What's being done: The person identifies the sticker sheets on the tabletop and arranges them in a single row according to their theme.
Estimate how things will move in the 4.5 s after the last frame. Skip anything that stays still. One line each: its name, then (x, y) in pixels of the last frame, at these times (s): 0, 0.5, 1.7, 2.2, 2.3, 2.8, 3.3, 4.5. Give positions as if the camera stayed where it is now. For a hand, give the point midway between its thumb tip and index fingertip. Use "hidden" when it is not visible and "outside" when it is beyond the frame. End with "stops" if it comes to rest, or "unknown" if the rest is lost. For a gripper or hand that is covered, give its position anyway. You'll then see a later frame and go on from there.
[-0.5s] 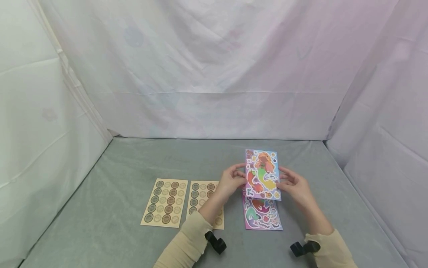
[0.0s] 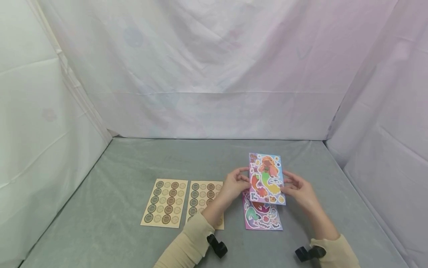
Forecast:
orange-haired mermaid sticker sheet: (267, 179) (273, 183) (284, 192) (288, 194) (289, 195) (292, 198) (295, 201) (296, 204)
left hand: (252, 179) (258, 183) (269, 191) (274, 194) (274, 195) (277, 198) (280, 200) (281, 205)
right hand: (284, 180) (290, 185) (302, 194) (307, 197) (307, 197) (311, 201) (314, 203) (313, 207)

